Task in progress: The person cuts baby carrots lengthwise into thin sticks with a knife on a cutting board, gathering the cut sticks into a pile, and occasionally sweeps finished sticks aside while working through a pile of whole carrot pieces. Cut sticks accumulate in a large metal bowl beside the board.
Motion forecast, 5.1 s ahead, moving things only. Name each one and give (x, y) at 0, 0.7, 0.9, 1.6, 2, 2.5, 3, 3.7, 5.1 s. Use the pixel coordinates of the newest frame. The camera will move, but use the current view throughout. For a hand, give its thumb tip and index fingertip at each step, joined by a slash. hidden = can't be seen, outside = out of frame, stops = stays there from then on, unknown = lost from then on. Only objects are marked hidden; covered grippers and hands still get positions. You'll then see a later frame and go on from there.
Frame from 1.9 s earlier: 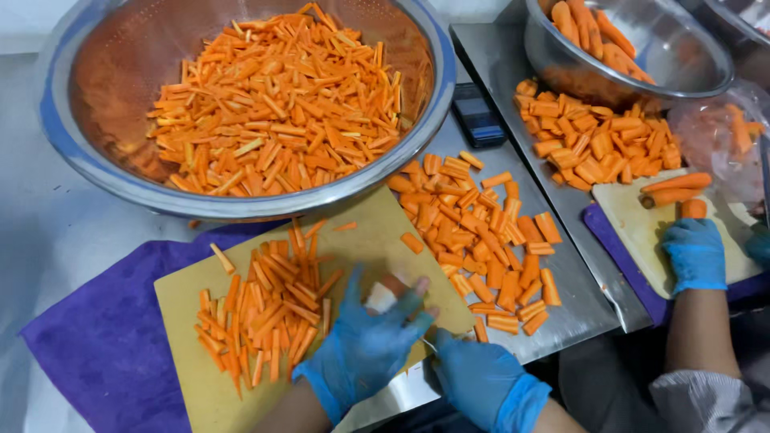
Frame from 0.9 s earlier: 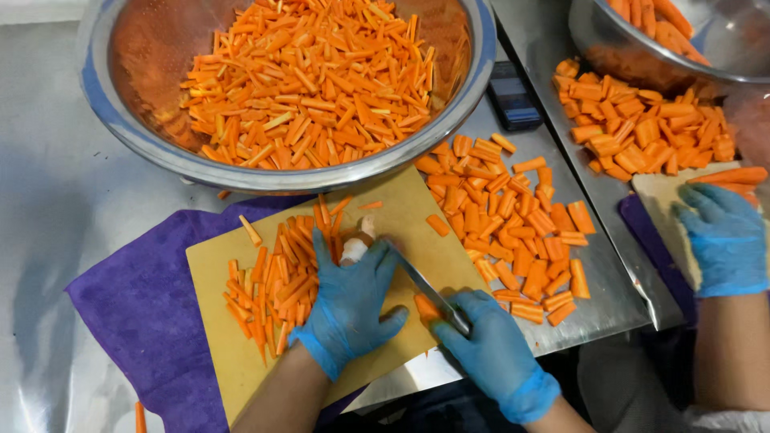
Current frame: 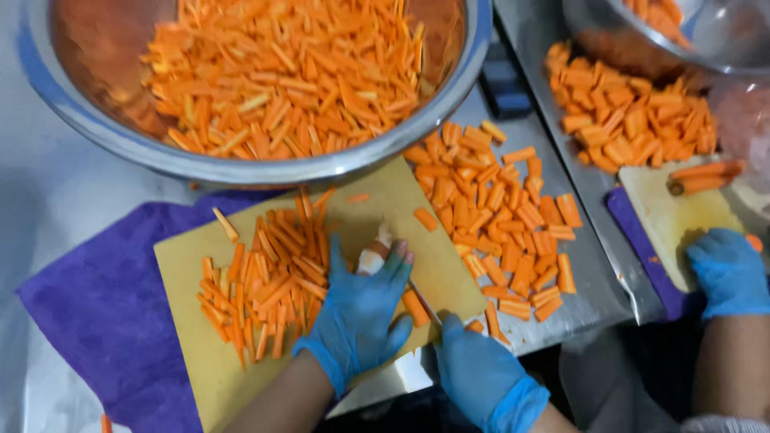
kitchen knife: (427, 309) (413, 308) (417, 300) (419, 313) (534, 185) (413, 316) (420, 309) (419, 327) (413, 322)
short carrot piece: hidden hidden hidden hidden hidden (421, 303) (415, 322) (416, 329) (418, 319)
left hand: (409, 320)/(406, 255) (405, 324)/(390, 251) (406, 319)/(394, 241) (415, 319)/(425, 275) (350, 260)/(353, 258) (402, 311)/(382, 228) (406, 338)/(388, 242) (417, 347)/(402, 258) (400, 338)/(390, 260)
right hand: (429, 349)/(444, 319) (426, 356)/(437, 339) (427, 346)/(438, 318) (437, 342)/(440, 327) (536, 230)/(551, 209) (424, 333)/(444, 294) (441, 367)/(446, 336) (443, 379)/(443, 350) (439, 370)/(445, 352)

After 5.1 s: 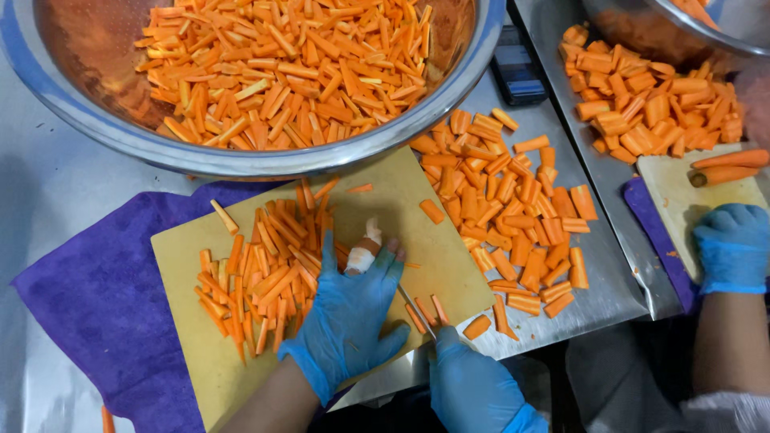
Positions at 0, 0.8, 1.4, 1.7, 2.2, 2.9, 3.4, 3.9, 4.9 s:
kitchen knife: (419, 315) (459, 299) (501, 212) (505, 231) (511, 209) (430, 265) (428, 304) (428, 302) (428, 292)
wide flat carrot piece: hidden hidden hidden (482, 256) (482, 256) (482, 256) (409, 300) (413, 300) (418, 284)
left hand: (404, 333)/(395, 253) (383, 283)/(391, 278) (377, 279)/(377, 244) (378, 280)/(378, 246) (376, 283)/(377, 246) (396, 312)/(382, 233) (402, 318)/(405, 247) (406, 322)/(400, 248) (412, 325)/(405, 240)
right hand: (444, 364)/(451, 346) (549, 244)/(569, 190) (515, 247)/(535, 225) (512, 266)/(537, 241) (515, 240)/(533, 213) (451, 313)/(449, 279) (444, 350)/(456, 324) (469, 349)/(471, 338) (441, 341)/(450, 332)

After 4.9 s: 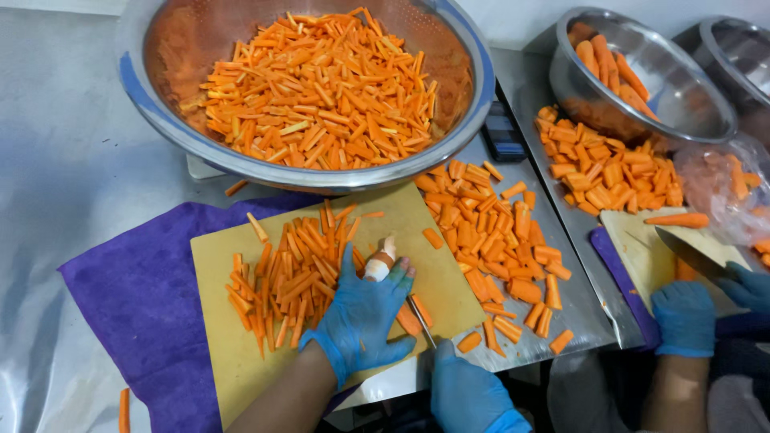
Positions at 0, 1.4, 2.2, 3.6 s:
kitchen knife: (422, 322) (418, 347) (406, 363) (497, 320)
wide flat carrot piece: (413, 315) (408, 332) (410, 340) hidden
left hand: (410, 345)/(406, 268) (392, 331)/(391, 271) (400, 347)/(391, 281) (384, 312)/(379, 291)
right hand: (433, 370)/(441, 362) (653, 296)/(661, 315) (598, 291)/(608, 284) (480, 344)/(503, 303)

